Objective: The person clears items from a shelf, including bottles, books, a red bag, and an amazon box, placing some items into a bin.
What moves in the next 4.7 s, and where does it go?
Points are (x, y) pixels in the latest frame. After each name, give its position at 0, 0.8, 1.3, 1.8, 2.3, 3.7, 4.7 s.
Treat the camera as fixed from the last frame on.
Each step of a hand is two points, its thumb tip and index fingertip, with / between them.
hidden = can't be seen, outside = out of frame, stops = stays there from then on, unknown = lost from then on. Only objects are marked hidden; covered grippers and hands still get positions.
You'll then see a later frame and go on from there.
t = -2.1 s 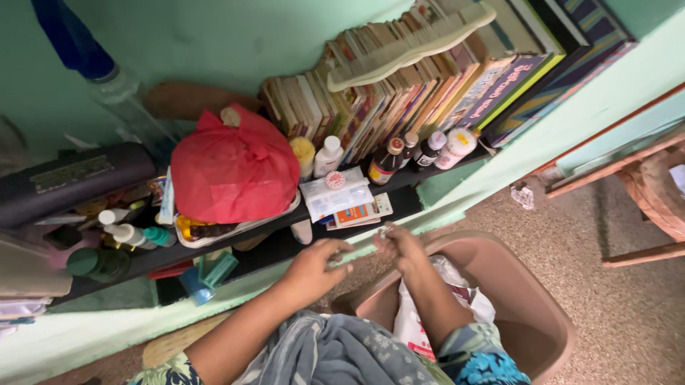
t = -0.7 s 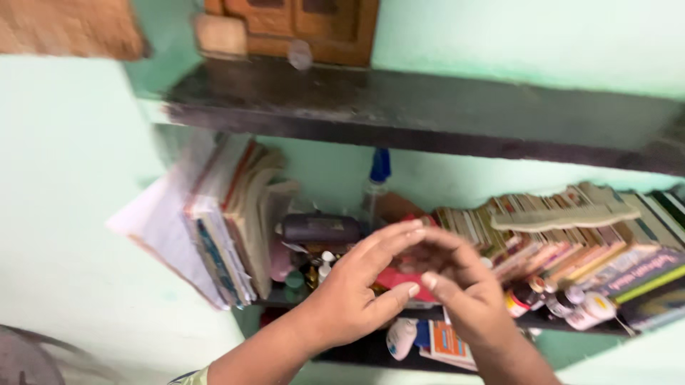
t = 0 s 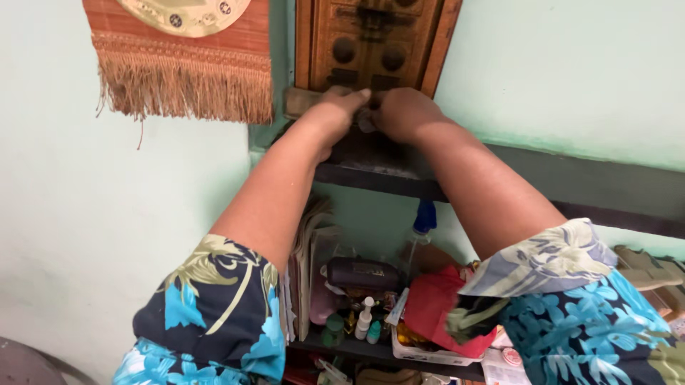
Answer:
small clear plastic cup: (366, 121) (366, 121) (373, 129) (393, 129) (414, 129) hidden (562, 291)
left hand: (366, 91)/(356, 94) (363, 73)/(348, 81) (362, 70)/(344, 79) (368, 73)/(348, 80) (387, 84)/(370, 78) (403, 178)/(397, 164) (486, 219)/(487, 207)
right hand: (370, 115)/(378, 110) (381, 115)/(382, 107) (365, 116)/(360, 109) (374, 133)/(366, 114) (391, 107)/(392, 89) (423, 167)/(429, 166) (580, 321)/(577, 292)

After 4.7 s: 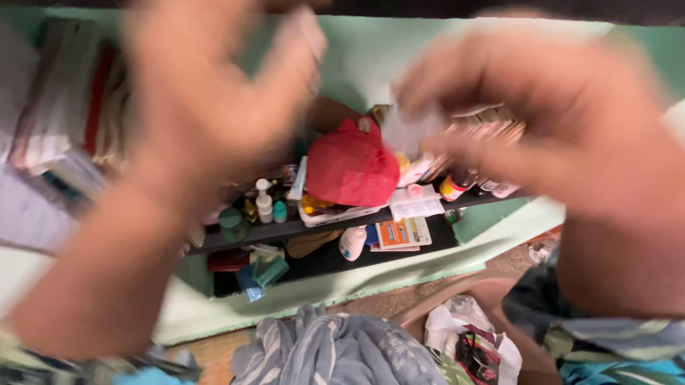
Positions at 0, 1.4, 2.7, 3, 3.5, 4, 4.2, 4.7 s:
small clear plastic cup: (408, 128) (415, 206) hidden hidden hidden hidden hidden hidden
left hand: (299, 53)/(296, 31) (425, 217)/(417, 194) outside outside outside unknown
right hand: (424, 165)/(420, 128) (426, 210)/(424, 190) outside outside outside outside outside outside

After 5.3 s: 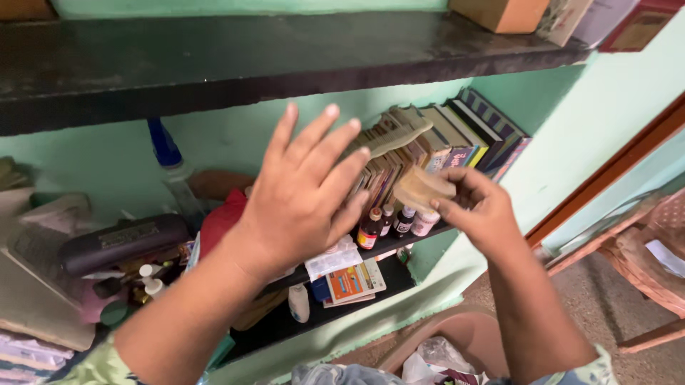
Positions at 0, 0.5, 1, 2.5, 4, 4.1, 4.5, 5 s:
tan translucent container: (423, 190) (354, 250) (242, 182) hidden hidden hidden hidden hidden
clear round lidded container: hidden hidden hidden outside hidden outside (595, 75) (428, 219)
left hand: (361, 191)/(359, 155) (246, 263)/(234, 240) (223, 298)/(211, 273) outside outside outside (534, 11)/outside (393, 213)/(390, 166)
right hand: (437, 204)/(438, 178) (363, 262)/(361, 239) (255, 187)/(246, 167) (572, 5)/outside unknown

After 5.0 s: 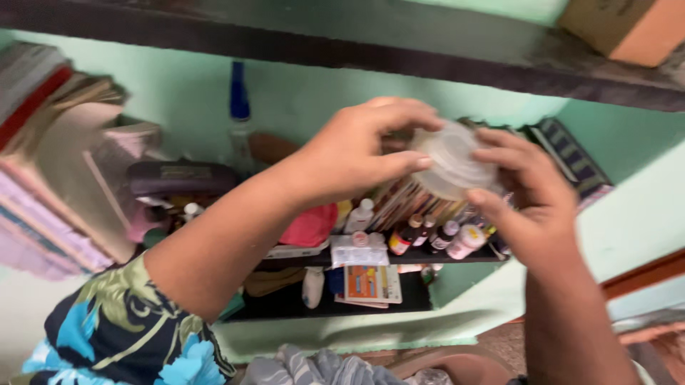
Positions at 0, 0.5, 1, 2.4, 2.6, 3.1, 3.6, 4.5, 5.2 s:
clear round lidded container: (455, 160) (283, 181) (276, 168) hidden hidden hidden hidden hidden hidden
brown Amazon cardboard box: (626, 27) (626, 27) (626, 27) outside outside outside outside outside outside
left hand: (425, 162)/(434, 122) (264, 206)/(256, 187) (273, 206)/(261, 179) outside outside outside outside outside outside
right hand: (470, 195)/(479, 156) (296, 194)/(294, 170) (293, 183)/(296, 154) (578, 8)/outside outside outside (537, 9)/outside outside (564, 4)/outside

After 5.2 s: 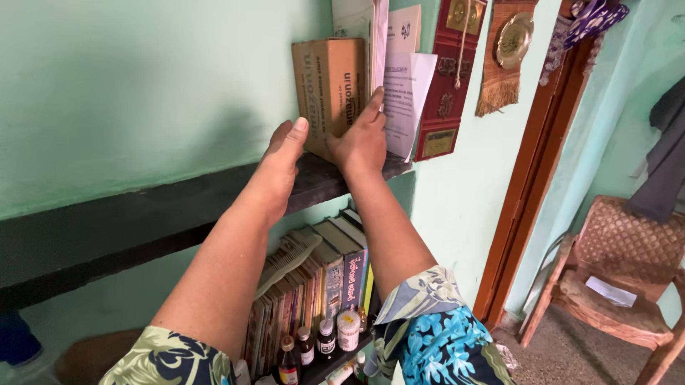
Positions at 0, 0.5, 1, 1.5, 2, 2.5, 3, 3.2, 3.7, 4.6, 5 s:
brown Amazon cardboard box: (330, 94) (330, 94) (331, 92) (334, 87) (339, 93) (338, 94) (337, 96) (336, 96) (328, 91) (339, 109) (349, 102)
stack of white papers and envelopes: (387, 75) (390, 76) (390, 81) (396, 91) (401, 95) (399, 89) (389, 95) (387, 93) (377, 92) (392, 99) (403, 95)
left hand: (299, 122)/(293, 122) (301, 124)/(295, 125) (341, 121)/(316, 115) (365, 117)/(327, 104) (360, 126)/(319, 107) (357, 129)/(319, 110) (359, 128)/(317, 112) (354, 121)/(318, 110) (354, 120)/(311, 112) (355, 135)/(328, 115) (361, 121)/(317, 98)
right hand: (328, 137)/(386, 89) (330, 139)/(382, 90) (331, 129)/(387, 96) (359, 126)/(388, 96) (384, 132)/(432, 115) (379, 134)/(424, 107) (368, 125)/(384, 106) (366, 130)/(373, 111) (359, 127)/(391, 107) (380, 126)/(377, 113) (393, 118)/(388, 108)

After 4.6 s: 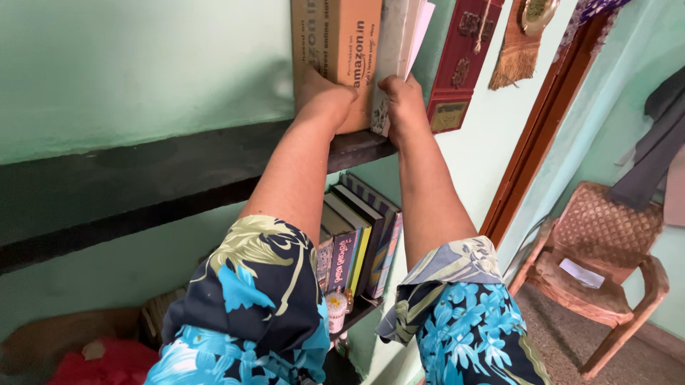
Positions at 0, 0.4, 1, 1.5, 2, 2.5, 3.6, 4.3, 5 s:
brown Amazon cardboard box: (337, 59) (349, 51) (389, 57) (416, 95) (544, 265) outside outside outside hidden
stack of white papers and envelopes: (402, 48) (417, 42) (457, 43) (516, 86) outside outside outside outside hidden
left hand: (356, 90)/(324, 64) (364, 73)/(312, 41) (381, 68)/(347, 25) (410, 119)/(364, 55) (499, 366)/(480, 288) outside outside outside outside
right hand: (385, 82)/(382, 66) (401, 72)/(397, 60) (438, 55)/(438, 33) (482, 99)/(506, 61) (575, 343)/(598, 308) outside outside outside outside

